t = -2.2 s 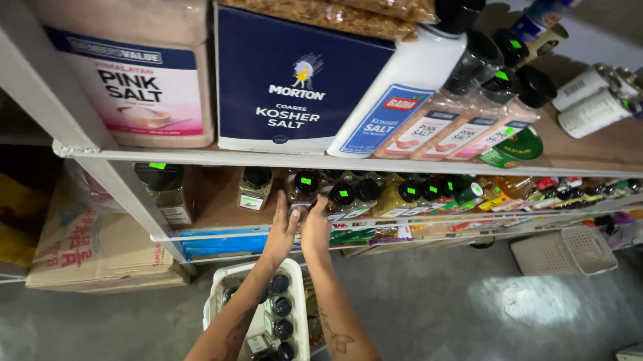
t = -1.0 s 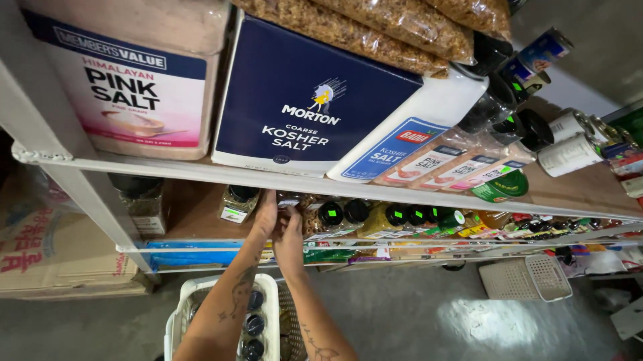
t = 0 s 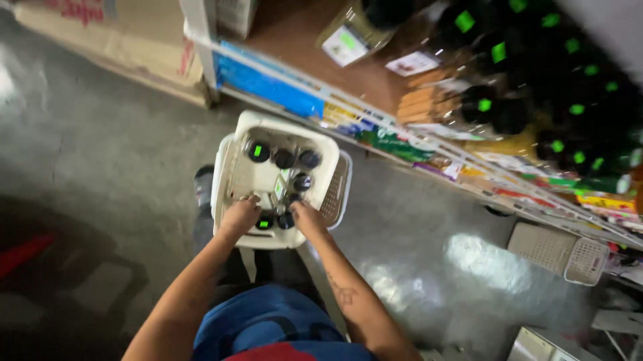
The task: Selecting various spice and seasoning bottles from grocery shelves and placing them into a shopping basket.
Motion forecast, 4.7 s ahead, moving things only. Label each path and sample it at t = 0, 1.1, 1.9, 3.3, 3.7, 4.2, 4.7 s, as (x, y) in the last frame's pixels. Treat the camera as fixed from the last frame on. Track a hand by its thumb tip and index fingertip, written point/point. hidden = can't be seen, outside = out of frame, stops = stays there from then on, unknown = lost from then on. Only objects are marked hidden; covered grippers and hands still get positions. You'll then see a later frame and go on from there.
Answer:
second star anise jar with green-stickered black lid: (263, 218) (256, 220) (461, 117) (442, 104) (462, 105) stops
herb jar with green-stickered black lid: (256, 149) (256, 149) (256, 149) hidden hidden (278, 165) (270, 157)
left hand: (260, 206)/(258, 199) (252, 220)/(249, 211) (413, 127)/(418, 77) (401, 124)/(405, 66) (392, 146)/(388, 86) (279, 183)/(278, 168) (274, 184)/(280, 153)
right hand: (297, 212)/(294, 205) (259, 229)/(265, 212) (430, 101)/(488, 70) (442, 137)/(456, 144) (475, 158)/(497, 162) (333, 199)/(337, 190) (320, 179)/(328, 155)

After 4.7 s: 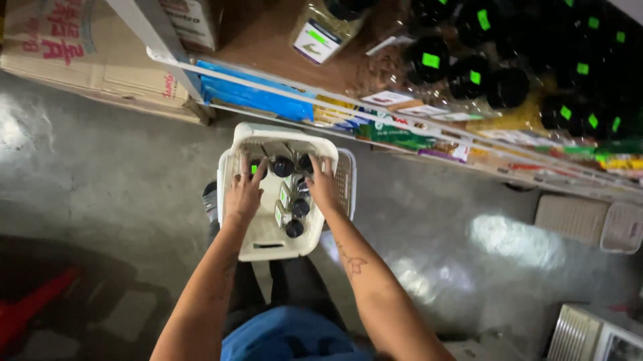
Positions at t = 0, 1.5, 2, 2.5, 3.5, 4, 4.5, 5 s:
basil jar with black lid: (305, 162) (313, 178) (309, 176) (292, 197) (275, 53) (279, 22) outside outside
herb jar with green-stickered black lid: (253, 165) (239, 190) (259, 198) (259, 210) (257, 241) (257, 241) (257, 241) (267, 226)
left hand: (260, 192)/(262, 160) (246, 201)/(231, 182) (252, 190)/(246, 178) (275, 209)/(258, 168) (273, 117)/(243, 69) (285, 85)/(262, 48) (278, 91)/(276, 50) (262, 211)/(261, 202)
right hand: (305, 182)/(310, 157) (331, 192)/(343, 171) (329, 197)/(341, 177) (322, 212)/(328, 181) (273, 81)/(314, 28) (277, 67)/(315, 28) (297, 85)/(315, 41) (298, 187)/(308, 173)

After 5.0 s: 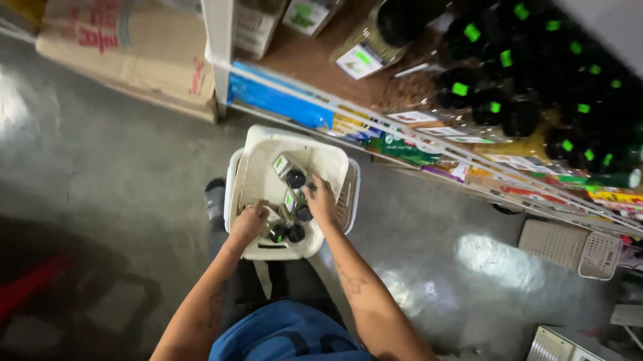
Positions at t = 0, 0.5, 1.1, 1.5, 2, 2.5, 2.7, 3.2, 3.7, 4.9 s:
second basil jar with black lid: (288, 171) (288, 172) (282, 182) (287, 181) (310, 67) (303, 45) (301, 49) (300, 51) (297, 52) (302, 52)
left hand: (266, 210)/(265, 200) (260, 212)/(261, 206) (255, 192)/(238, 174) (261, 187)/(256, 173) (287, 129)/(291, 113) (290, 102)/(289, 82) (290, 103)/(288, 86) (288, 103)/(285, 90) (291, 107)/(287, 93) (185, 33)/(208, 6)
right hand: (304, 187)/(314, 174) (296, 175)/(309, 165) (300, 191)/(302, 171) (299, 203)/(313, 171) (317, 97)/(341, 26) (311, 89)/(340, 55) (303, 88)/(332, 62) (300, 86)/(326, 57) (306, 95)/(326, 53) (256, 116)/(269, 74)

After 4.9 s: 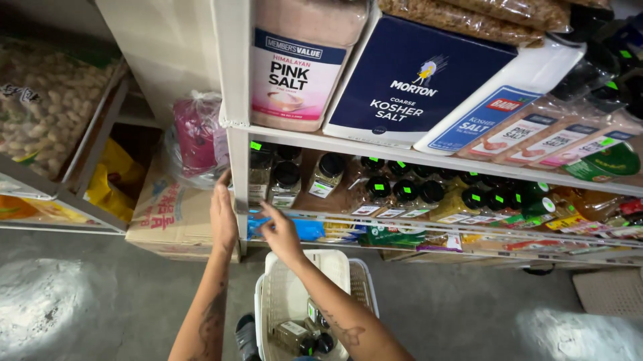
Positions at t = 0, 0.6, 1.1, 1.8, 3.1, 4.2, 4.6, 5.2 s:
rosemary jar with black lid: (327, 175) (327, 175) (324, 180) (314, 186) stops
herb jar with green-stickered black lid: (295, 336) (295, 336) (295, 336) (295, 336) hidden (299, 319) (297, 303) (339, 273)
parsley jar with black lid: (318, 317) (318, 317) (318, 317) (318, 317) (312, 315) (258, 299) (255, 303) (293, 298)
left hand: (220, 188)/(230, 174) (278, 213)/(281, 214) (284, 210)/(281, 211) (282, 263)/(282, 254) (310, 327)/(297, 295) (270, 293)/(246, 294) (261, 295)/(240, 292) (281, 290)/(283, 267)
right hand: (265, 226)/(268, 198) (334, 197)/(339, 177) (315, 189)/(331, 154) (328, 238)/(327, 227) (315, 319)/(318, 299) (306, 344)/(294, 315) (311, 294)/(312, 294) (365, 275)/(360, 260)

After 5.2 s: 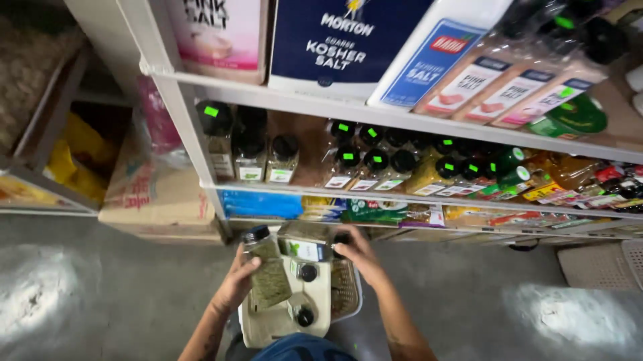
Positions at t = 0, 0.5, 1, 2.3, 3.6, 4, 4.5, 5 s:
herb jar with green-stickered black lid: (311, 244) (421, 224) (448, 209) hidden (289, 294) stops
parsley jar with black lid: (265, 267) (321, 280) (330, 276) (289, 266) (265, 308) (264, 303) stops
left hand: (252, 257)/(257, 237) (322, 280)/(315, 244) (334, 277)/(325, 243) (284, 242)/(288, 243) (256, 284)/(252, 292) (254, 281)/(254, 287) (254, 280)/(252, 289) (257, 280)/(257, 290)
right hand: (337, 245)/(334, 231) (430, 239)/(443, 213) (462, 225)/(482, 198) (287, 283)/(289, 268) (300, 304)/(314, 299) (313, 303)/(312, 303) (319, 298)/(316, 300) (314, 305)/(317, 298)

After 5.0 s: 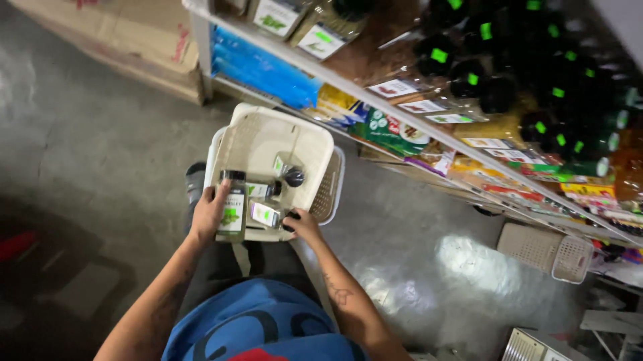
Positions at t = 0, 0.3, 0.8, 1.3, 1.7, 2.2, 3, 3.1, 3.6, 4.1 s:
parsley jar with black lid: (232, 207) (237, 209) (255, 189) (293, 166) (298, 152) (275, 193) (293, 212) (299, 215) (339, 198) (346, 225)
second rosemary jar with black lid: (271, 216) (272, 216) (364, 184) outside outside outside stops
green-labelled spice jar with plain black lid: (480, 103) (480, 103) (480, 103) (480, 103) (480, 103) (471, 127) (489, 141) (485, 135) (496, 129) (496, 129)
left hand: (226, 183)/(224, 191) (232, 186)/(231, 192) (250, 176)/(266, 140) (304, 149)/(297, 85) (311, 134)/(306, 76) (279, 170)/(284, 127) (296, 190)/(306, 160) (302, 194)/(312, 163) (336, 169)/(332, 149) (355, 207)/(356, 175)
right hand: (284, 219)/(288, 210) (280, 221)/(288, 205) (368, 212)/(401, 185) outside outside (471, 129)/(510, 110) (487, 143)/(529, 136) (479, 141)/(521, 127) (451, 165)/(458, 150) (370, 208)/(372, 179)

